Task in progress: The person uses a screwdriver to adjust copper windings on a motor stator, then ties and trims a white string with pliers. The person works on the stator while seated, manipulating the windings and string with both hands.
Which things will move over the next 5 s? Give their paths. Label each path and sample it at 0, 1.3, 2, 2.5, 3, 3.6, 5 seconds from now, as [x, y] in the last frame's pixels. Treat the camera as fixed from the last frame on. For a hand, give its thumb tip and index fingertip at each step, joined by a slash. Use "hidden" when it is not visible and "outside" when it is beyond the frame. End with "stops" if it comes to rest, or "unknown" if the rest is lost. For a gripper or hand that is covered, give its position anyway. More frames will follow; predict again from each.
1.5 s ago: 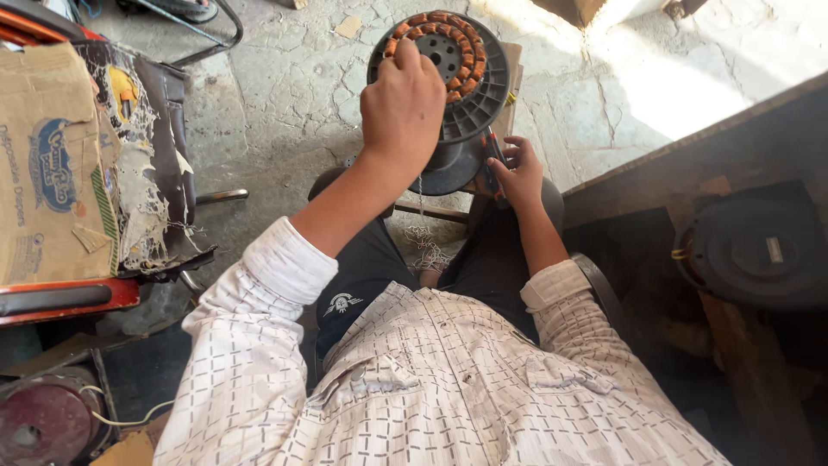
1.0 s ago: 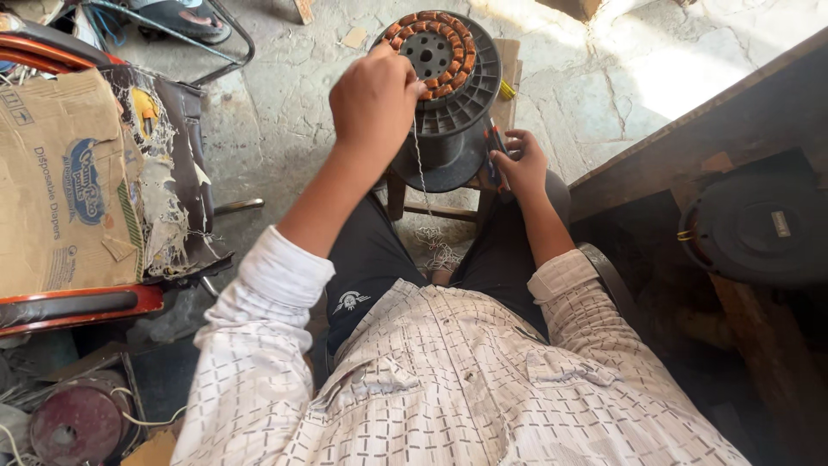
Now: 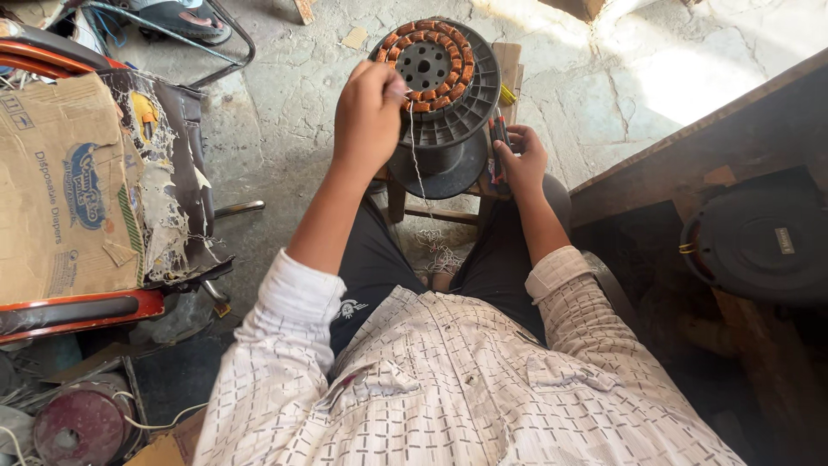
white string: [413, 142] [413, 147] [404, 132] [405, 129] [402, 170] [419, 152] [444, 161]
left hand: [402, 74]/[395, 84] [411, 86]/[392, 76] [390, 93]/[385, 106] [420, 90]/[413, 89] [430, 74]/[436, 76] [424, 132]/[428, 145] [455, 237]/[447, 237]
right hand: [491, 132]/[504, 117] [487, 133]/[500, 117] [461, 95]/[462, 70] [422, 91]/[428, 90] [424, 87]/[420, 67] [431, 132]/[429, 100] [470, 204]/[457, 201]

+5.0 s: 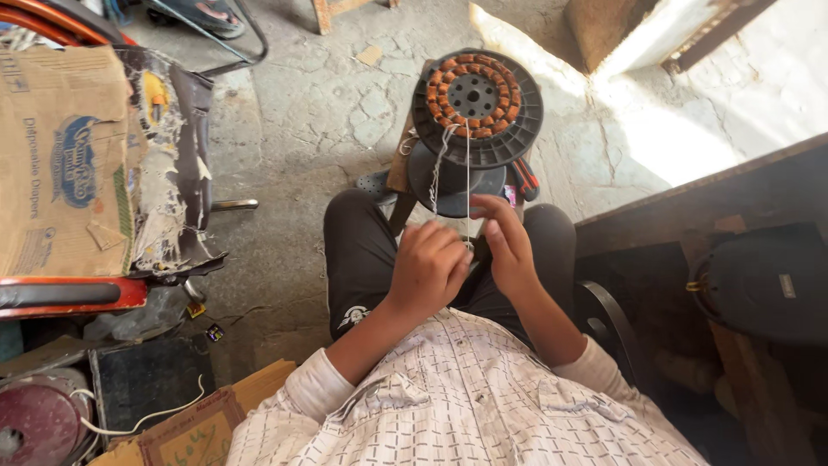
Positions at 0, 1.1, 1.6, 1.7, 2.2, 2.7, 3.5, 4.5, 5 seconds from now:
white string: [467, 181] [465, 185] [467, 190] [468, 190] [466, 190] [466, 191] [469, 194] [463, 193] [438, 181]
left hand: [470, 256]/[461, 255] [461, 248]/[455, 253] [464, 250]/[459, 257] [461, 242]/[462, 250] [461, 254]/[463, 251] [468, 270]/[465, 273] [464, 270]/[477, 255] [459, 269]/[457, 276] [448, 268]/[444, 273]
right hand: [486, 226]/[472, 221] [472, 241]/[467, 242] [471, 243]/[468, 245] [469, 248]/[470, 250] [466, 256]/[465, 256] [470, 254]/[469, 248] [476, 287]/[476, 282] [471, 254]/[469, 262] [456, 250]/[456, 251]

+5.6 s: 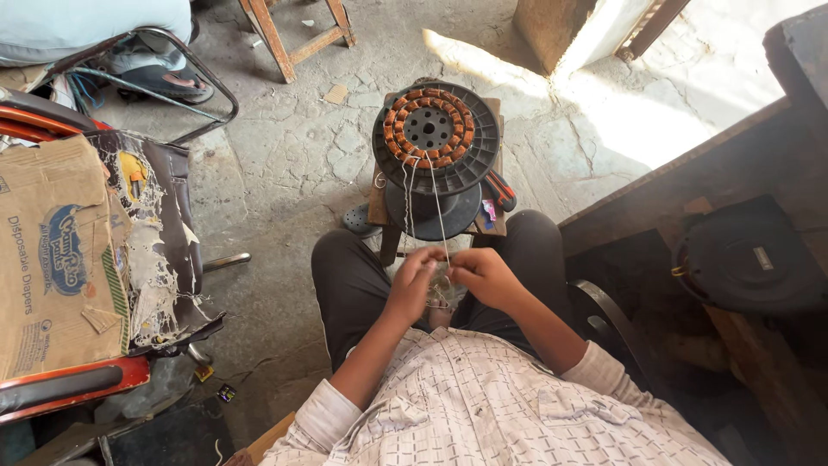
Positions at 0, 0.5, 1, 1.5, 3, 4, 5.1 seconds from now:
left hand: [438, 263]/[444, 257] [428, 256]/[428, 242] [453, 271]/[450, 280] [442, 251]/[438, 257] [443, 259]/[440, 265] [442, 262]/[439, 264] [455, 272]/[450, 274]
right hand: [450, 274]/[452, 279] [448, 277]/[447, 275] [450, 239]/[453, 219] [440, 261]/[437, 255] [445, 255]/[441, 248] [441, 243]/[432, 232] [452, 252]/[446, 243]

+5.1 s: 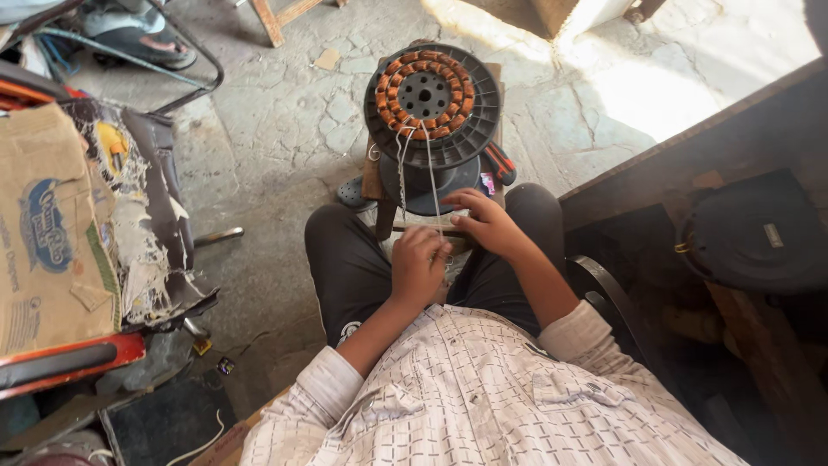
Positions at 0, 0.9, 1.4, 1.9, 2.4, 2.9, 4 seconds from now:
white string: [433, 184] [433, 184] [443, 186] [441, 189] [439, 186] [400, 168] [395, 168]
left hand: [452, 247]/[447, 249] [453, 249]/[446, 225] [459, 260]/[456, 245] [461, 255]/[454, 250] [459, 265]/[451, 249] [396, 198]/[398, 180] [404, 82]/[395, 98]
right hand: [448, 226]/[443, 218] [448, 249]/[446, 246] [458, 249]/[458, 256] [456, 254]/[454, 258] [460, 263]/[460, 259] [481, 248]/[487, 220] [497, 179]/[500, 181]

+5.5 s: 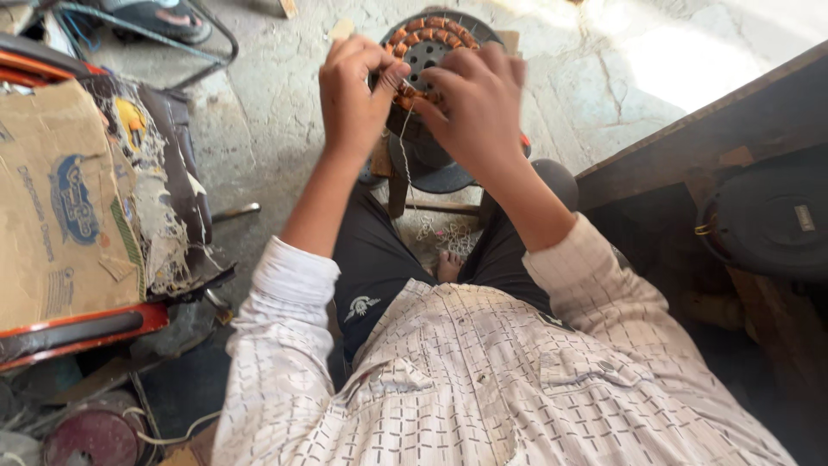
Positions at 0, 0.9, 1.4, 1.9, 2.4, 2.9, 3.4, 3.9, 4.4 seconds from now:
white string: [404, 136] [410, 122] [426, 131] [424, 143] [431, 147] [436, 147] [447, 144] stops
left hand: [413, 65]/[393, 68] [403, 142]/[411, 146] [398, 175]/[406, 164] [425, 190]/[422, 189] [426, 189]/[423, 193] [431, 198]/[431, 192] [429, 203]/[433, 197] [433, 215]/[440, 213] [444, 210]/[446, 208]
right hand: [423, 105]/[432, 87] [420, 161]/[422, 145] [423, 155]/[423, 162] [439, 172]/[433, 169] [433, 208]/[435, 208] [442, 224]/[443, 222] [441, 206]/[450, 209] [440, 199]/[442, 205] [452, 191]/[450, 194]

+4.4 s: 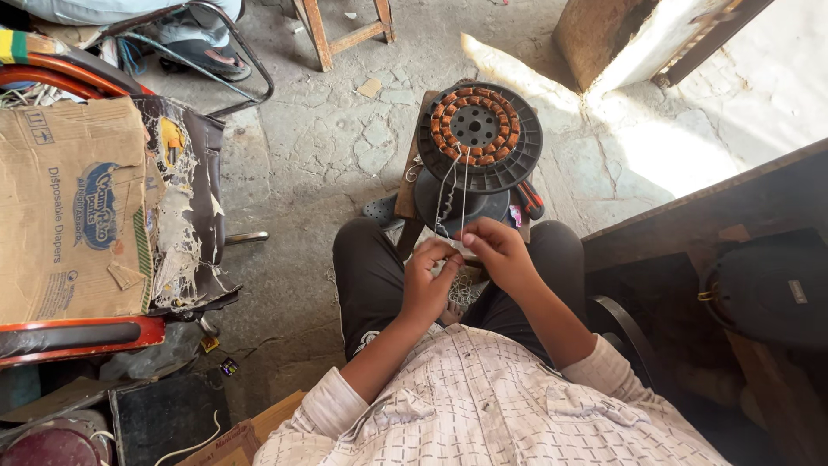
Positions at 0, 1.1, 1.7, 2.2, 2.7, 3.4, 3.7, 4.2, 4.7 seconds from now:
right hand: [466, 239]/[464, 242] [470, 243]/[466, 244] [466, 260]/[462, 252] [468, 248]/[463, 244] [466, 246]/[462, 244] [459, 258]/[458, 262] stops

